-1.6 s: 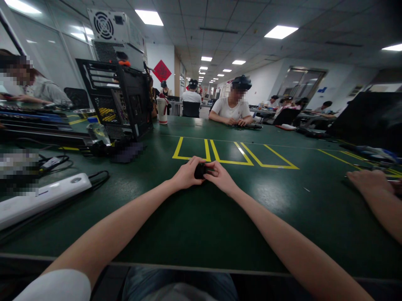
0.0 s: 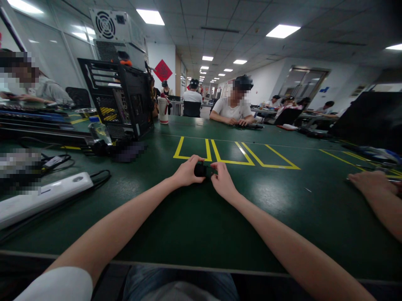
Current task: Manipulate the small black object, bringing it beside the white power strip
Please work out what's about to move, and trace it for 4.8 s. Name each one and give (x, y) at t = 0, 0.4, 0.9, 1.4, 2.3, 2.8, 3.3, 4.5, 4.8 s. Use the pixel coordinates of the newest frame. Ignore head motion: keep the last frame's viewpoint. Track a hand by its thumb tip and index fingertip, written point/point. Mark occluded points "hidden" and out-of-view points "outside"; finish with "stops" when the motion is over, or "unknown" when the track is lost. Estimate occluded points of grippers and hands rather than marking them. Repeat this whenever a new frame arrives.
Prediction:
small black mouse-like object: (200, 170) (194, 166) (200, 164) (195, 180) (145, 274) (66, 213) (73, 216) (197, 172) (197, 172)
left hand: (204, 179)/(205, 162) (202, 174)/(199, 161) (206, 172)/(203, 158) (202, 190)/(200, 171) outside/(171, 283) (78, 212)/(82, 199) (86, 220)/(92, 201) (202, 182)/(202, 163) (203, 182)/(203, 164)
right hand: (215, 175)/(210, 166) (204, 176)/(206, 163) (205, 172)/(205, 162) (230, 192)/(231, 179) outside/(166, 245) (286, 216)/(288, 207) (267, 217)/(266, 210) (203, 173)/(203, 169) (202, 175)/(201, 168)

